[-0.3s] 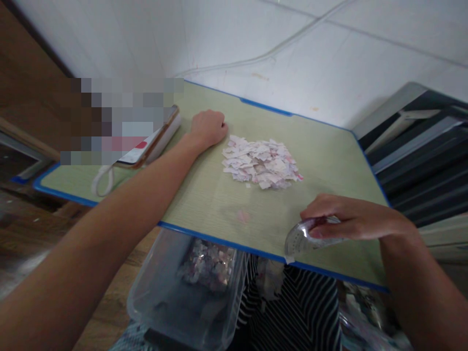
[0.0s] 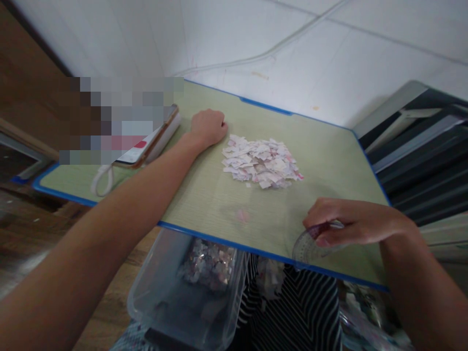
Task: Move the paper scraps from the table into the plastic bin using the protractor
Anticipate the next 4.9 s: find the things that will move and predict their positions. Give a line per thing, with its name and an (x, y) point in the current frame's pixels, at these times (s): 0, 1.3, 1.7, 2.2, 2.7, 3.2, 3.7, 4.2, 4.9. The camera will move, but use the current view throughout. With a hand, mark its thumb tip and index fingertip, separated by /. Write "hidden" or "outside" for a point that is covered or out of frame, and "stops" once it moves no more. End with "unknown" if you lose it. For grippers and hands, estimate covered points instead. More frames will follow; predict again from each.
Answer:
clear plastic protractor: (310, 244) (251, 219) (241, 229) (276, 190) (284, 200) (310, 230) (309, 226) (312, 236) (306, 223)
pink paper scrap: (243, 215) (228, 229) hidden hidden hidden hidden hidden hidden hidden
small white paper scrap: hidden hidden hidden hidden (262, 208) (295, 251) (295, 250) (296, 257) (294, 251)
right hand: (308, 248)/(334, 243) (255, 221)/(271, 227) (247, 234)/(264, 240) (270, 188)/(283, 202) (283, 204)/(302, 210) (310, 232)/(325, 230) (310, 227)/(323, 226) (312, 240)/(329, 233) (306, 226)/(323, 226)

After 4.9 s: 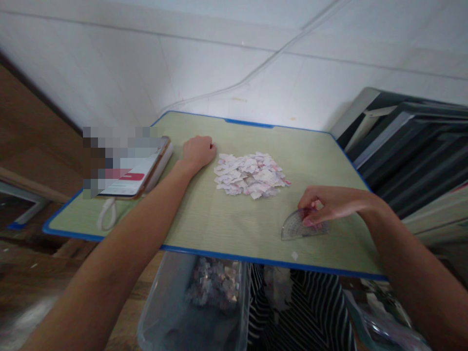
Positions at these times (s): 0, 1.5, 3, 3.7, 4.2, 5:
clear plastic protractor: (301, 225) (292, 211) (286, 192) (255, 223) (252, 219) (245, 240)
right hand: (300, 229)/(317, 226) (291, 215)/(302, 217) (286, 192)/(299, 195) (258, 222)/(269, 225) (256, 220)/(264, 222) (249, 242)/(262, 243)

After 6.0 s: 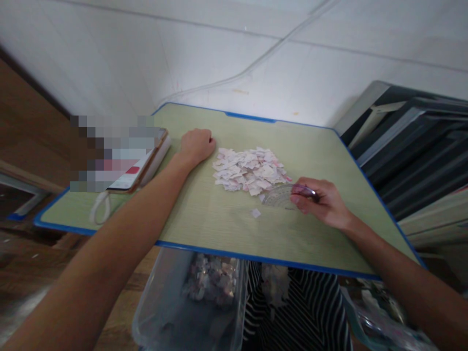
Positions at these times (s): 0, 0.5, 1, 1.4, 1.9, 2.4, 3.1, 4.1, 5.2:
clear plastic protractor: (282, 197) (275, 204) (285, 201) (292, 210) (297, 233) (302, 232) (275, 197) (267, 212) (257, 246)
square white paper scrap: (256, 214) (252, 214) (262, 209) (270, 225) (287, 258) hidden hidden hidden hidden
right hand: (285, 197)/(296, 203) (279, 205)/(292, 209) (288, 199)/(300, 205) (289, 209)/(304, 212) (294, 228)/(309, 229) (300, 230)/(315, 229) (277, 200)/(294, 207) (272, 212)/(291, 220) (263, 247)/(284, 253)

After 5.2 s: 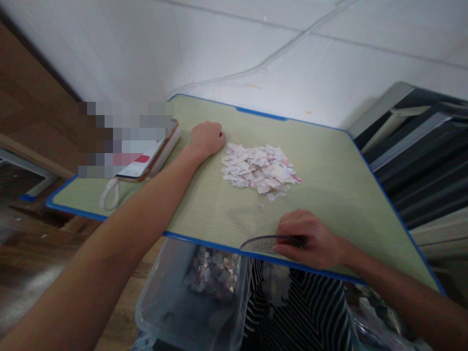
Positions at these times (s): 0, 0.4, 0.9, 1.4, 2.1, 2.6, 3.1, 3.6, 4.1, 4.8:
clear plastic protractor: (263, 245) (277, 211) (253, 235) (253, 243) (283, 201) (280, 199) (280, 195) (265, 208) (250, 241) (285, 200)
right hand: (270, 246)/(290, 254) (285, 212)/(304, 223) (261, 237)/(278, 245) (260, 250)/(273, 257) (288, 203)/(304, 215) (288, 202)/(302, 215) (286, 200)/(299, 211) (271, 212)/(285, 223) (256, 245)/(267, 251) (291, 203)/(293, 211)

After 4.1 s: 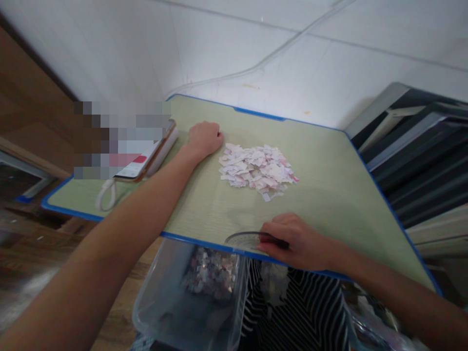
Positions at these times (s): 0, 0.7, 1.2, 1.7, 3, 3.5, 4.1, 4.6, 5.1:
clear plastic protractor: (247, 241) (283, 200) (290, 202) (311, 239) (298, 197) (300, 207) (303, 208) (307, 224) (309, 217)
white paper scrap: (265, 197) (266, 198) (271, 210) (300, 264) hidden hidden hidden hidden hidden
thin paper sliver: hidden hidden hidden hidden (275, 207) (275, 207) (283, 229) (289, 241) (291, 246)
right hand: (254, 244)/(265, 251) (288, 202)/(291, 211) (297, 202)/(307, 212) (310, 236)/(328, 244) (298, 195)/(312, 209) (300, 206)/(315, 215) (301, 209)/(315, 215) (306, 222)/(323, 231) (307, 219)/(324, 227)

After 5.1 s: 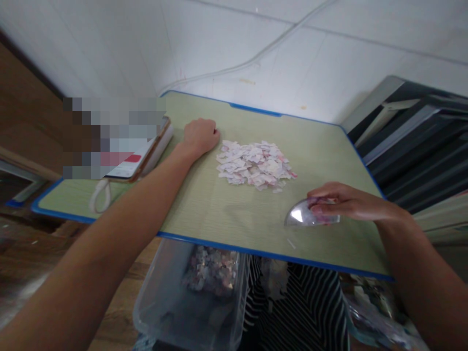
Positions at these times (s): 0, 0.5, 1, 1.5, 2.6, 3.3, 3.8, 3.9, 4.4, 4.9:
clear plastic protractor: (307, 213) (314, 235) (305, 191) (304, 187) (307, 203) (312, 226) (313, 234) (314, 234) (314, 238) (298, 193)
thin paper sliver: (290, 242) (301, 260) hidden hidden hidden hidden hidden hidden hidden hidden
tiny white paper scrap: hidden hidden hidden hidden (278, 198) (295, 248) (296, 257) (296, 257) (294, 264) hidden
right hand: (306, 215)/(322, 222) (312, 234)/(335, 240) (309, 191)/(320, 204) (305, 184)/(319, 198) (305, 200)/(325, 209) (308, 222)/(329, 225) (310, 231)/(332, 233) (310, 231)/(333, 234) (311, 235)/(333, 238) (299, 190)/(316, 202)

